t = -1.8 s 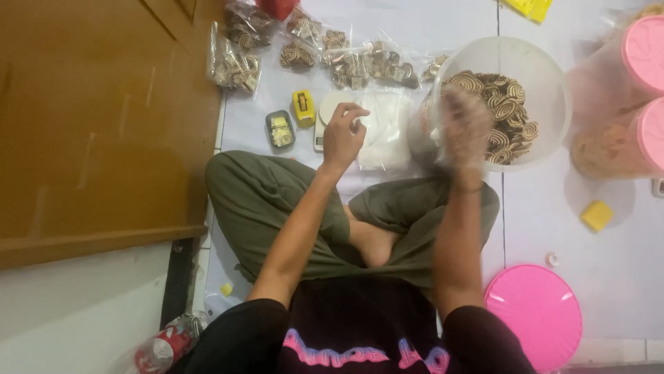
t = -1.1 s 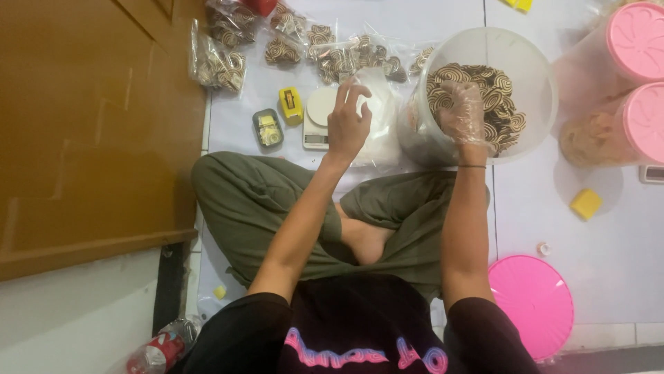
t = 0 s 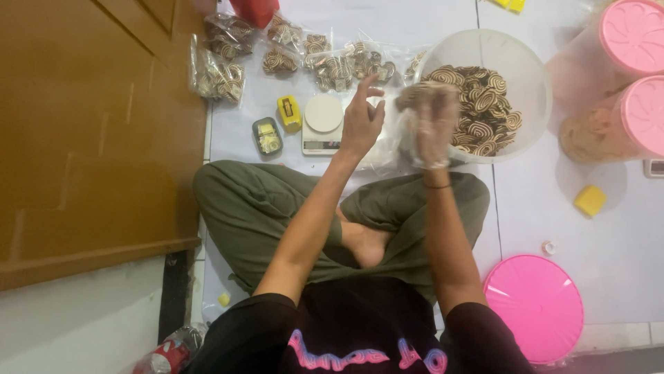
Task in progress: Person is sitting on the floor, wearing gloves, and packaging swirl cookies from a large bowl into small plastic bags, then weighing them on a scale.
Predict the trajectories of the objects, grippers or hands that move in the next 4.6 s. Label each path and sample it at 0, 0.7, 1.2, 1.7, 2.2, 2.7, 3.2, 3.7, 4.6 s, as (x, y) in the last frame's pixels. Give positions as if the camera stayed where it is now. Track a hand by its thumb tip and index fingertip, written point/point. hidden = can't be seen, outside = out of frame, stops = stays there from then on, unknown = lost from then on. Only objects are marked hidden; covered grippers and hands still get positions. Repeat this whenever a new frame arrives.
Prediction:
small clear plastic bag for cookies: (379, 106) (362, 123) (361, 126) (371, 126) (380, 125) (374, 125) (363, 125) (365, 124) (374, 124)
handful of swirl cookies: (414, 97) (370, 120) hidden hidden hidden hidden hidden hidden hidden
handful of swirl cookies: hidden hidden hidden (436, 102) (393, 112) (378, 117) hidden hidden hidden
left hand: (378, 103)/(377, 75) (362, 111)/(365, 100) (355, 119)/(370, 110) (365, 120)/(378, 106) (377, 120)/(390, 91) (370, 115)/(383, 87) (364, 108)/(369, 94) (359, 113)/(369, 94) (369, 114)/(379, 96)
right hand: (421, 86)/(420, 87) (382, 120)/(377, 120) (436, 98)/(440, 85) (435, 103)/(433, 103) (393, 114)/(390, 109) (383, 123)/(374, 116) (374, 139)/(375, 137) (443, 115)/(465, 94) (420, 120)/(422, 109)

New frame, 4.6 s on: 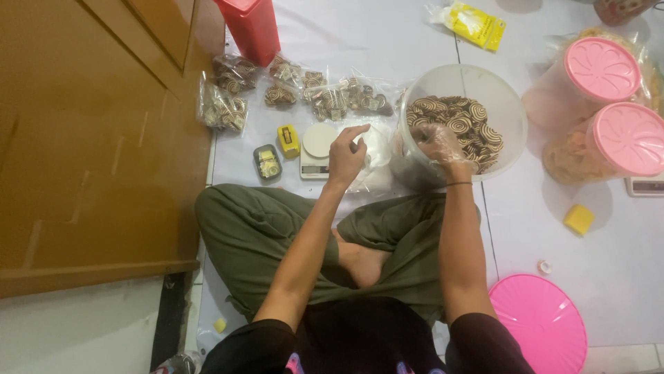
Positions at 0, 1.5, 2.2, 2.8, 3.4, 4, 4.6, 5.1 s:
small clear plastic bag for cookies: (365, 151) (367, 154) (368, 161) (366, 160) (367, 162) (361, 169) stops
handful of swirl cookies: hidden hidden (421, 133) (419, 118) (371, 150) hidden hidden hidden
left hand: (360, 142)/(369, 125) (357, 144)/(368, 124) (359, 146)/(368, 127) (359, 146)/(367, 127) (363, 147)/(373, 127) (357, 151)/(368, 145) (352, 150)/(361, 138) (354, 151)/(362, 140)
right hand: (407, 146)/(409, 136) (419, 120)/(419, 115) (412, 147)/(410, 139) (409, 113)/(413, 107) (371, 156)/(369, 144) (378, 150)/(372, 158) (404, 134)/(403, 135) (421, 149)/(420, 133)

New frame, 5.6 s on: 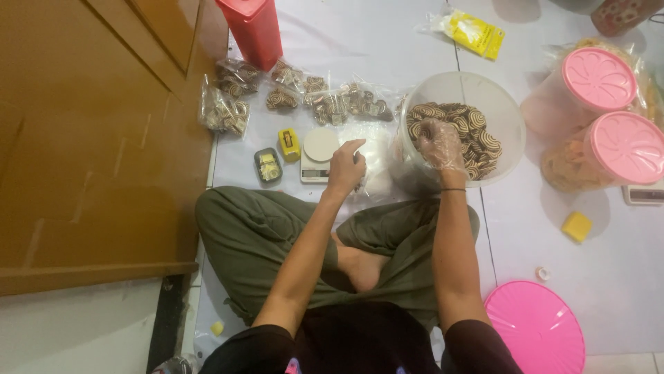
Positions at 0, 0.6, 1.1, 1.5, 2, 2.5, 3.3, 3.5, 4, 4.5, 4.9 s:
small clear plastic bag for cookies: (361, 168) (363, 166) (371, 164) (372, 165) (370, 163) (370, 164) stops
handful of swirl cookies: (425, 130) (428, 125) (389, 131) (374, 146) hidden hidden hidden hidden hidden hidden hidden
handful of swirl cookies: hidden hidden hidden hidden hidden hidden hidden hidden (425, 139) (435, 121) (379, 154)
left hand: (357, 156)/(365, 141) (357, 154)/(363, 135) (365, 153)/(371, 131) (366, 152)/(374, 129) (362, 154)/(370, 131) (362, 154)/(370, 131) (363, 157)/(370, 133) (363, 156)/(370, 133) (362, 157)/(370, 134) (362, 157)/(370, 134) (367, 156)/(376, 134)
right hand: (422, 139)/(419, 131) (424, 131)/(422, 124) (381, 138)/(389, 130) (371, 150)/(375, 138) (426, 120)/(424, 119) (417, 158)/(422, 146) (420, 142)/(419, 137) (419, 143)/(418, 139) (422, 143)/(419, 138) (435, 124)/(434, 122) (376, 155)/(379, 153)

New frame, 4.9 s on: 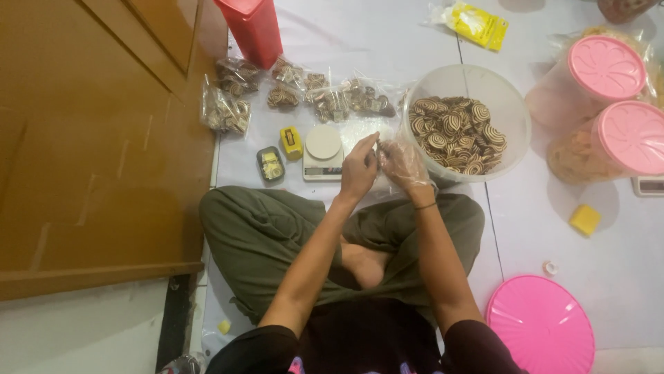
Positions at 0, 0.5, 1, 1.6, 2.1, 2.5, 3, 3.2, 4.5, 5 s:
small clear plastic bag for cookies: (378, 164) (374, 164) (377, 166) (382, 158) (386, 167) (359, 167) (364, 171) (369, 165) (364, 143) (362, 148)
left hand: (370, 155)/(379, 132) (366, 155)/(373, 132) (371, 157)/(379, 133) (374, 147)/(382, 122) (383, 152)/(392, 133) (354, 158)/(362, 135) (357, 161)/(365, 137) (361, 151)/(369, 127) (358, 132)/(360, 104) (356, 143)/(365, 114)
right hand: (380, 153)/(382, 151) (434, 130)/(435, 123) (435, 147)/(423, 146) (400, 137)/(390, 130) (381, 157)/(388, 152) (427, 152)/(446, 148) (434, 144)/(437, 148) (436, 146)/(432, 143) (450, 121)/(458, 111) (356, 136)/(360, 121)

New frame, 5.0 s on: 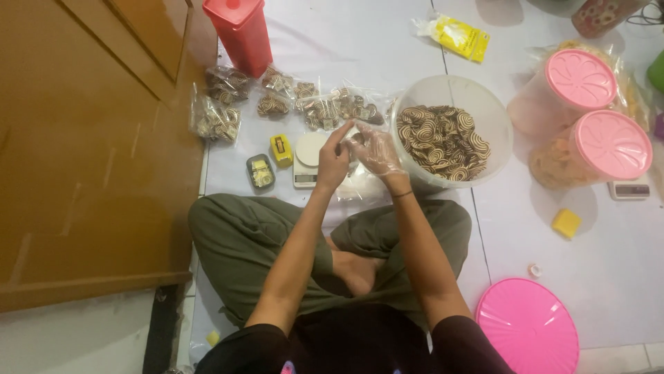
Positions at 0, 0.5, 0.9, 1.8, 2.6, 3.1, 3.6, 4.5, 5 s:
small clear plastic bag for cookies: (351, 154) (351, 157) (358, 162) (366, 176) (365, 158) (335, 159) (347, 168) (310, 154) (310, 155)
left hand: (344, 148)/(353, 120) (340, 148)/(346, 123) (346, 153)/(353, 129) (358, 170)/(367, 144) (327, 163)/(336, 163) (325, 169)/(336, 163) (298, 176)/(289, 163) (299, 197)/(300, 184) (288, 191)/(288, 176)
right hand: (344, 141)/(348, 127) (407, 128)/(411, 117) (405, 149)/(410, 138) (359, 164)/(359, 157) (358, 149)/(358, 149) (359, 184)/(362, 176) (345, 147)/(345, 148) (325, 156)/(320, 151) (358, 168)/(351, 154)

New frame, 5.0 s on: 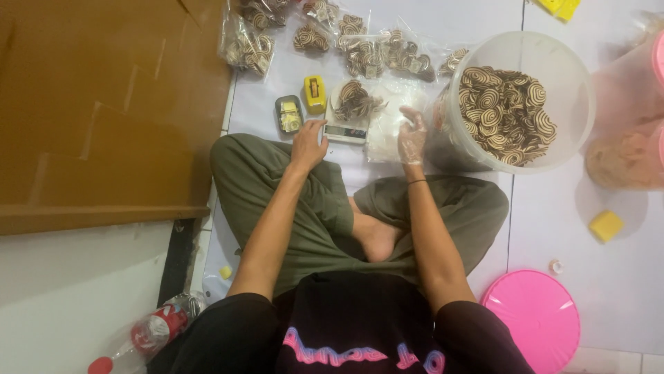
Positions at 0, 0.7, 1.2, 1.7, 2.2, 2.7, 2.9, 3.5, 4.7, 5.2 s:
few swirl cookies: hidden hidden hidden hidden hidden (377, 99) (379, 97) (498, 96) hidden hidden
left hand: (324, 137)/(327, 121) (360, 152)/(361, 121) (360, 151)/(360, 119) (361, 149)/(358, 119) (358, 146)/(353, 118) (353, 143)/(351, 109) (352, 144)/(350, 110) (345, 138)/(346, 114) (331, 132)/(344, 136) (386, 138)/(398, 125)
right hand: (405, 125)/(402, 107) (376, 116)/(359, 93) (371, 109)/(361, 99) (371, 106)/(356, 96) (367, 118)/(354, 103) (370, 101)/(371, 90) (379, 99)/(376, 85) (478, 86)/(494, 79) (419, 112)/(417, 94) (468, 111)/(475, 102)

